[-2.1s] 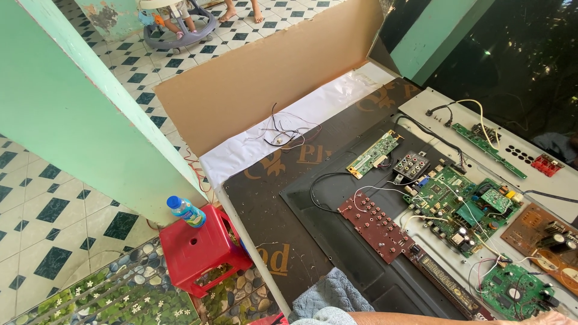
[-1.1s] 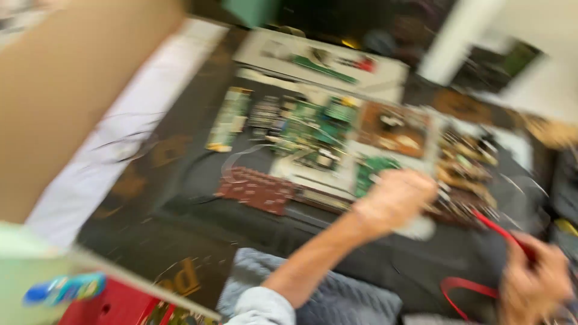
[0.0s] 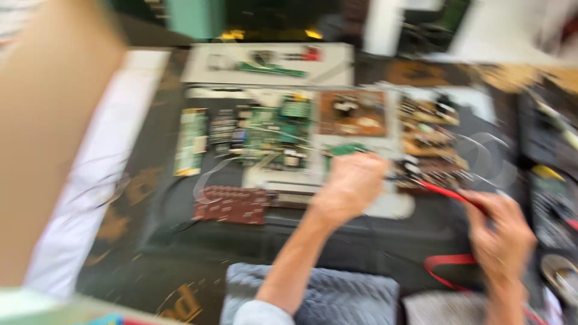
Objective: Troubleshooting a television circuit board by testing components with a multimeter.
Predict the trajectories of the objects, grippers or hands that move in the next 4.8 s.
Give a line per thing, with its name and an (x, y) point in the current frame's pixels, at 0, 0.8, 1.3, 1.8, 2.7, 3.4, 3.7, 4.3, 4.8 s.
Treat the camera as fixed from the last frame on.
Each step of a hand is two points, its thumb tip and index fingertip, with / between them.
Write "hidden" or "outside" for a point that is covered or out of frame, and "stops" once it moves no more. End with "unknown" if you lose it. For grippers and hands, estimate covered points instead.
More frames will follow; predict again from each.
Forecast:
red multimeter probe: (450, 194) (443, 197) (439, 198) (437, 191) (441, 197) stops
black multimeter probe: (391, 177) (396, 186) (399, 191) (399, 188) (398, 187) (397, 188) (397, 187) stops
left hand: (369, 164)/(365, 167) (382, 190)/(370, 193) (375, 185)/(374, 196) (371, 183)/(374, 192) (369, 183)/(373, 190) (367, 184)/(372, 188) (367, 182)/(372, 189) (365, 182)/(369, 188) (367, 182)/(367, 188)

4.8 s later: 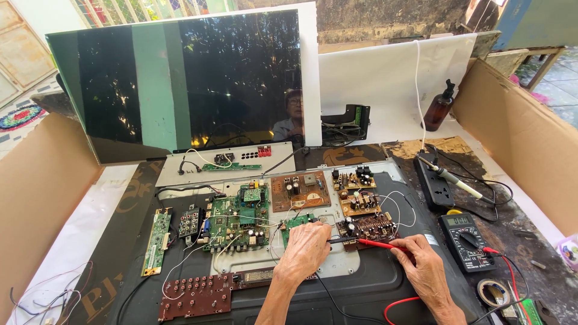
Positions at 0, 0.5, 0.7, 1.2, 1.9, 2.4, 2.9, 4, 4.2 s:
red multimeter probe: (379, 245) (379, 247) (379, 247) (391, 234) (396, 215) (386, 201) (380, 170) (364, 197) (363, 197)
black multimeter probe: (337, 240) (338, 239) (338, 233) (342, 207) (345, 201) (342, 197) (341, 193) stops
left hand: (317, 242)/(317, 247) (325, 241)/(318, 247) (327, 237)/(323, 239) (328, 222)/(334, 216) (337, 222)/(344, 219) (331, 220)/(338, 214) stops
right hand: (393, 251)/(391, 244) (390, 254)/(388, 249) (392, 253)/(389, 248) (403, 246)/(398, 241) (412, 244)/(399, 229) (411, 243)/(387, 224) (398, 212)/(382, 193) (369, 229)/(358, 213) (367, 230)/(357, 214)

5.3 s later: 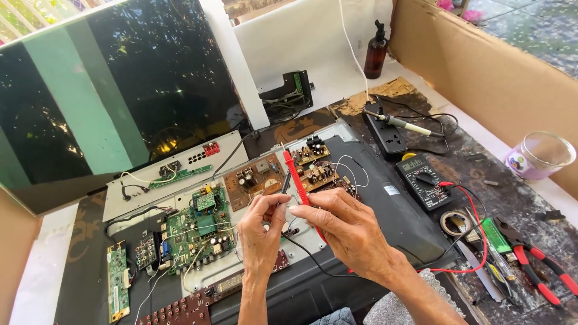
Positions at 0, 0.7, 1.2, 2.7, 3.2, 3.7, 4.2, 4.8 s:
red multimeter probe: (296, 180) (303, 174) (310, 171) (326, 181) (341, 186) (325, 232) (328, 239) (319, 242)
right hand: (312, 216)/(294, 207) (316, 211)/(298, 200) (320, 207)/(304, 193) (319, 213)/(301, 207) (313, 212)/(303, 201) (316, 240)/(315, 190) (311, 254)/(322, 184) (306, 255)/(307, 192)

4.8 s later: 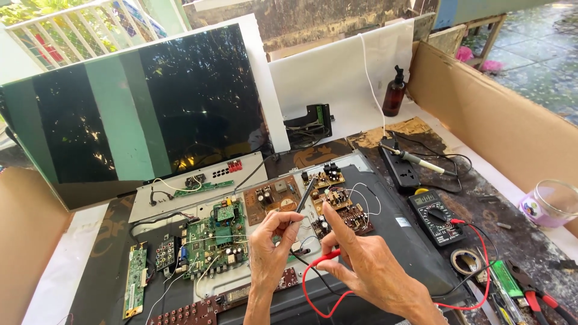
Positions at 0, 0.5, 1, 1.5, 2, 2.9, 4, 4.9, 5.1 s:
red multimeter probe: (332, 255) (328, 259) (343, 203) (338, 226) (325, 206) (355, 193) (422, 213) (443, 197) (434, 194)
black multimeter probe: (305, 198) (304, 201) (310, 200) (309, 201) (313, 202) (303, 201) (296, 254) (302, 267) (299, 260)
left hand: (298, 222)/(302, 218) (298, 222)/(303, 218) (302, 222)/(308, 220) (302, 224)/(306, 220) (307, 225)/(310, 220) (289, 237)/(301, 212) (301, 281)/(305, 264) (333, 301)/(333, 308) (334, 307)/(332, 289)
right hand: (319, 266)/(326, 207) (316, 268)/(317, 216) (333, 236)/(328, 226) (333, 262)/(332, 255) (333, 224)/(312, 216) (357, 216)/(340, 200) (469, 216)/(460, 208) (497, 208)/(490, 200) (484, 206)/(479, 200)

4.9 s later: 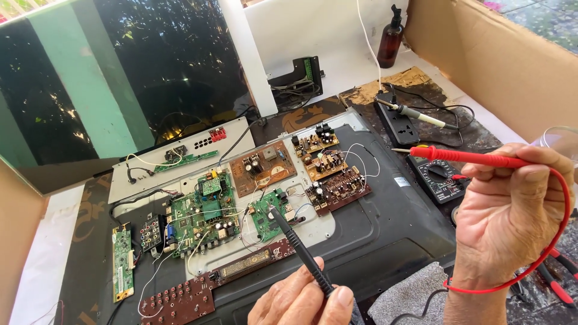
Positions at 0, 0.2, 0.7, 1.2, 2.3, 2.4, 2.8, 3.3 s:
red multimeter probe: (465, 157) (455, 155) (471, 140) (486, 126) (332, 202) (329, 201) (324, 202) (323, 203)
black multimeter probe: (301, 250) (296, 244) (281, 229) (271, 212) (311, 204) (308, 204) (304, 203) (301, 204)
left hand: (339, 286)/(339, 293) (342, 295)/(338, 277) (315, 268)/(318, 259) (302, 243)/(300, 232) (315, 240)/(330, 230) (318, 239)/(330, 231) (338, 248)/(331, 231) (336, 246)/(329, 232)
right hand: (537, 167)/(523, 157) (520, 165)/(511, 158) (471, 137)/(472, 123) (541, 150)/(543, 151) (336, 219)/(326, 209) (335, 222)/(324, 211) (331, 222)/(321, 212) (330, 224)/(318, 212)

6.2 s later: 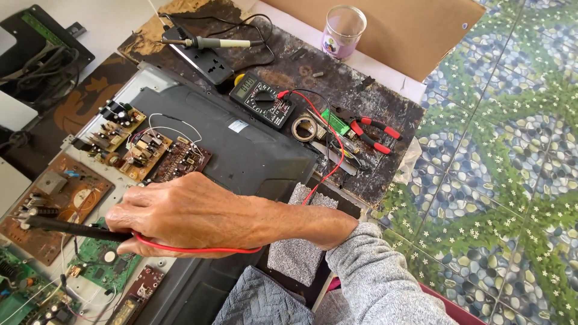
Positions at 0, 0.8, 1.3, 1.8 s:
red multimeter probe: (139, 237) (111, 237) (90, 238) (81, 242)
black multimeter probe: (79, 230) (103, 217) (81, 231) (82, 249)
right hand: (120, 251)/(129, 228) (118, 234)/(116, 213) (108, 261)/(112, 244) (120, 261)/(114, 249)

